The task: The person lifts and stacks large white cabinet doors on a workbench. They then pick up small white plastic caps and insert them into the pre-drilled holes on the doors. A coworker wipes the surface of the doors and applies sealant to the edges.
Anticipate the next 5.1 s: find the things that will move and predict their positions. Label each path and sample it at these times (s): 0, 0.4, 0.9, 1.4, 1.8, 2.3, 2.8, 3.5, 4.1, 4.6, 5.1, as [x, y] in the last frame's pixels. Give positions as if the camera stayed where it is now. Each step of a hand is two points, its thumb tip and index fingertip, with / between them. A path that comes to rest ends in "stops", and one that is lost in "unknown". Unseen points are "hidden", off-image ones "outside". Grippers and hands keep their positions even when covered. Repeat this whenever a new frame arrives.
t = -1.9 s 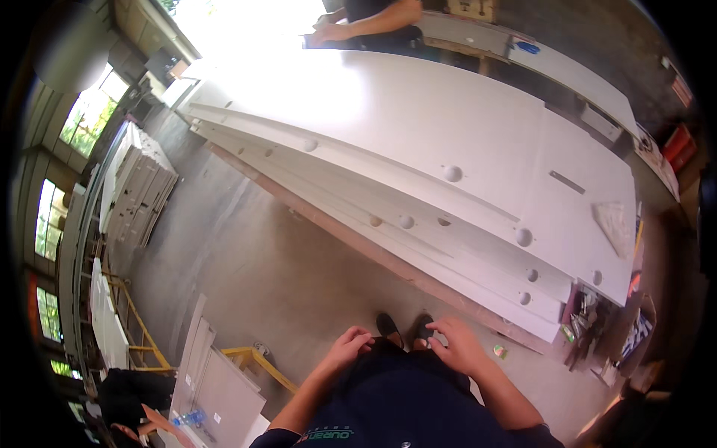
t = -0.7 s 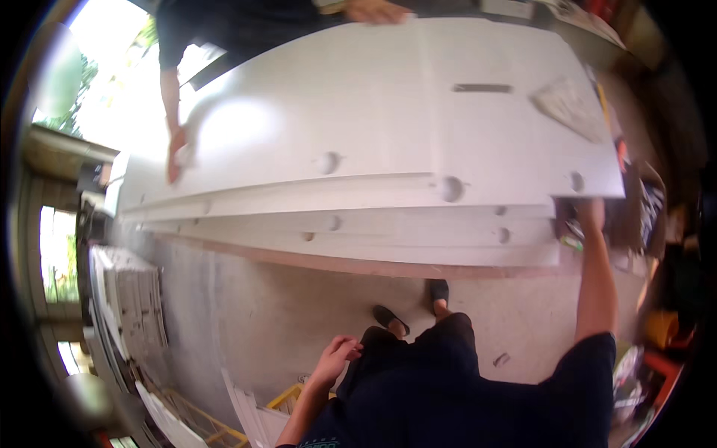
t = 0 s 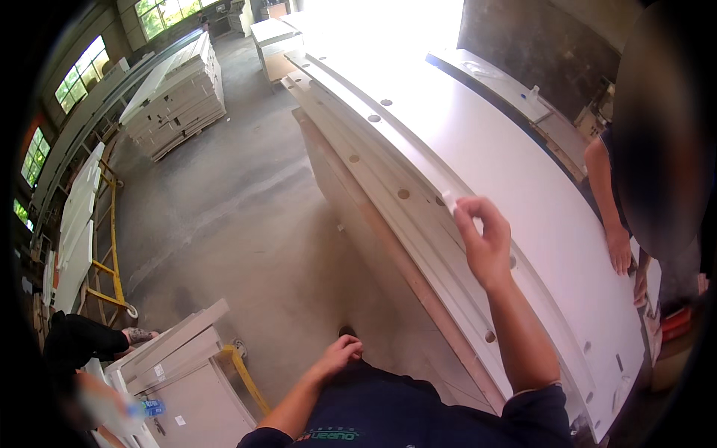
small white plastic cap: [450, 202] [404, 102] [397, 101] hidden hidden hidden hidden hidden hidden hidden hidden
left hand: [360, 343]/[362, 343] [282, 297]/[288, 298] [293, 195]/[298, 200] [316, 158]/[319, 166] [287, 154]/[289, 159] [266, 182]/[267, 185] [261, 169]/[260, 172] [242, 166]/[242, 168] [253, 159]/[253, 163] stops
right hand: [464, 212]/[465, 211] [407, 102]/[411, 104] [400, 109]/[401, 108] [389, 110]/[396, 105] [296, 219]/[305, 224] [280, 240]/[286, 248] [257, 260]/[259, 264] [242, 226]/[242, 228] [238, 231]/[239, 232] stops

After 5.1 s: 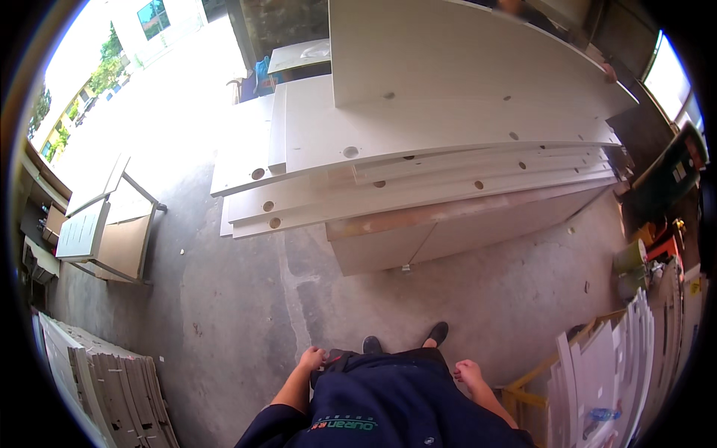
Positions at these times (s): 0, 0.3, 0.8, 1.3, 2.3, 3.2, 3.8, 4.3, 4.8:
left hand: [324, 350]/[322, 352] [324, 352]/[323, 355] [326, 354]/[323, 355] [320, 327]/[320, 327] [324, 354]/[318, 353] [326, 349]/[327, 350] [321, 349]/[321, 349] [322, 348]/[321, 349] [327, 334]/[324, 336]
right hand: [458, 365]/[456, 366] [458, 366]/[455, 366] [455, 371]/[452, 371] [454, 370]/[451, 370] [459, 374]/[458, 375] [456, 382]/[455, 384] [449, 378]/[448, 380] [449, 375]/[447, 376] [440, 371]/[439, 371]

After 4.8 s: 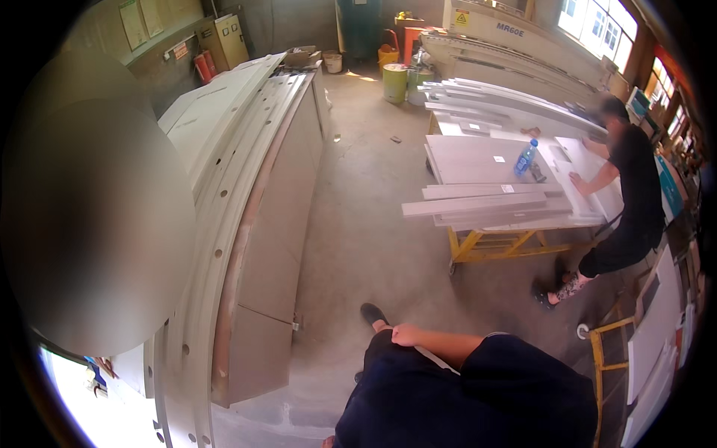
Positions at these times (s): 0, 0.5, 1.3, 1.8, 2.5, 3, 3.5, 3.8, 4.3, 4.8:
left hand: [330, 427]/[333, 428] [322, 412]/[324, 413] [343, 433]/[346, 432] [344, 427]/[349, 426] [343, 429]/[349, 429] [335, 426]/[340, 425] [329, 402]/[333, 403] [315, 374]/[318, 375] [294, 311]/[296, 316] [295, 229]/[296, 234]
right hand: [392, 341]/[393, 340] [404, 345]/[407, 346] [403, 335]/[405, 336] [400, 330]/[401, 331] [405, 331]/[406, 332] [411, 331]/[412, 330] [404, 307]/[405, 308] [381, 276]/[381, 277] [367, 240]/[367, 243] [351, 184]/[351, 187]

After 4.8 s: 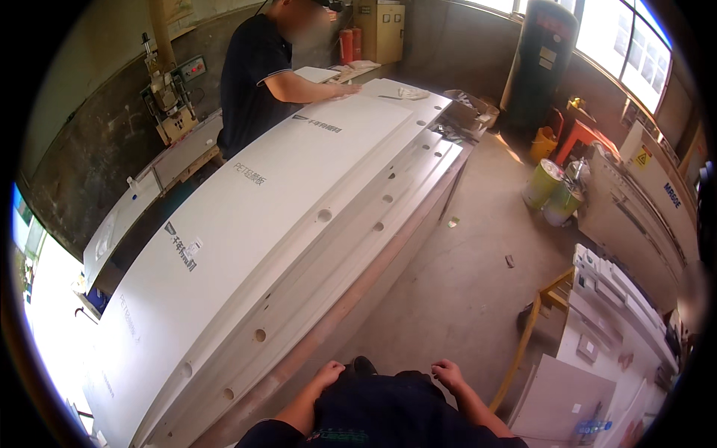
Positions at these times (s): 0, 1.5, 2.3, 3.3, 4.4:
left hand: [342, 368]/[341, 370] [385, 380]/[386, 381] [375, 351]/[375, 353] [379, 358]/[380, 362] [381, 364]/[383, 366]
right hand: [433, 368]/[431, 367] [428, 270]/[428, 270] [443, 266]/[443, 268] [434, 261]/[433, 262] [436, 272]/[435, 272]

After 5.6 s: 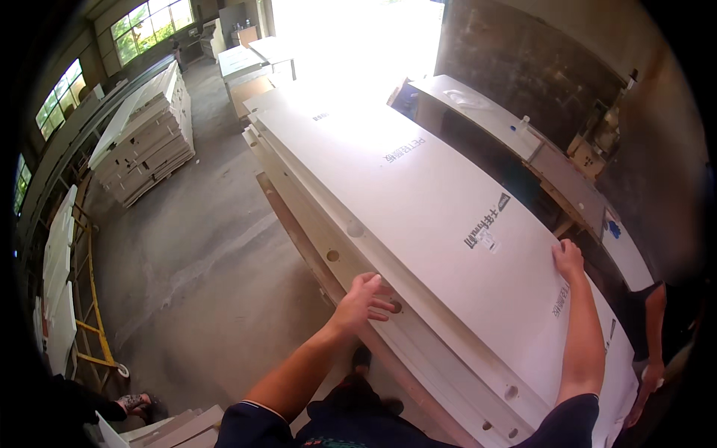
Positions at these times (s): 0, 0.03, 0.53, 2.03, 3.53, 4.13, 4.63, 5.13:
large white cabinet door: [448, 230] [446, 228] [439, 244] [235, 188] [225, 57] [221, 51] [218, 44] [215, 31]
left hand: [375, 278]/[375, 282] [375, 276]/[376, 282] [389, 284]/[390, 296] [163, 211]/[184, 215] [207, 66]/[215, 70] [205, 57]/[210, 59] [204, 55]/[210, 56] [216, 45]/[224, 45]
right hand: [554, 247]/[561, 245] [553, 244]/[560, 244] [547, 261]/[552, 263] [362, 177]/[388, 189] [247, 37]/[249, 45] [239, 34]/[242, 41] [231, 27]/[233, 28] [211, 17]/[213, 16]

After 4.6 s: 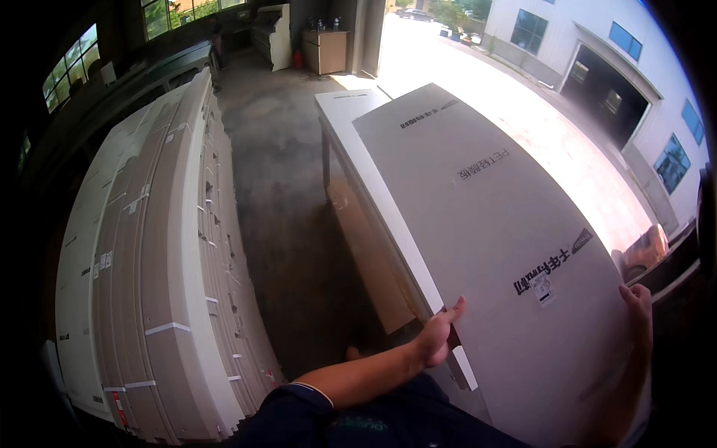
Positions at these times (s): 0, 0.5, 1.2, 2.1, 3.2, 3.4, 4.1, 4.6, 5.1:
large white cabinet door: [536, 280] [498, 149] [428, 102] [387, 142] [382, 156] [380, 155] [393, 205] [402, 227] [406, 220]
left hand: [462, 295]/[480, 300] [441, 178]/[470, 195] [431, 121]/[445, 137] [358, 186]/[364, 191] [345, 200]/[350, 204] [336, 193]/[342, 197] [316, 141]/[321, 152] [322, 133]/[325, 143] [322, 138]/[324, 146]
right hand: [626, 284]/[626, 296] [598, 128]/[622, 148] [411, 82]/[421, 73] [401, 183]/[401, 179] [388, 195]/[389, 192] [381, 213]/[383, 209] [384, 299]/[380, 305] [411, 336]/[408, 339] [423, 343]/[414, 348]

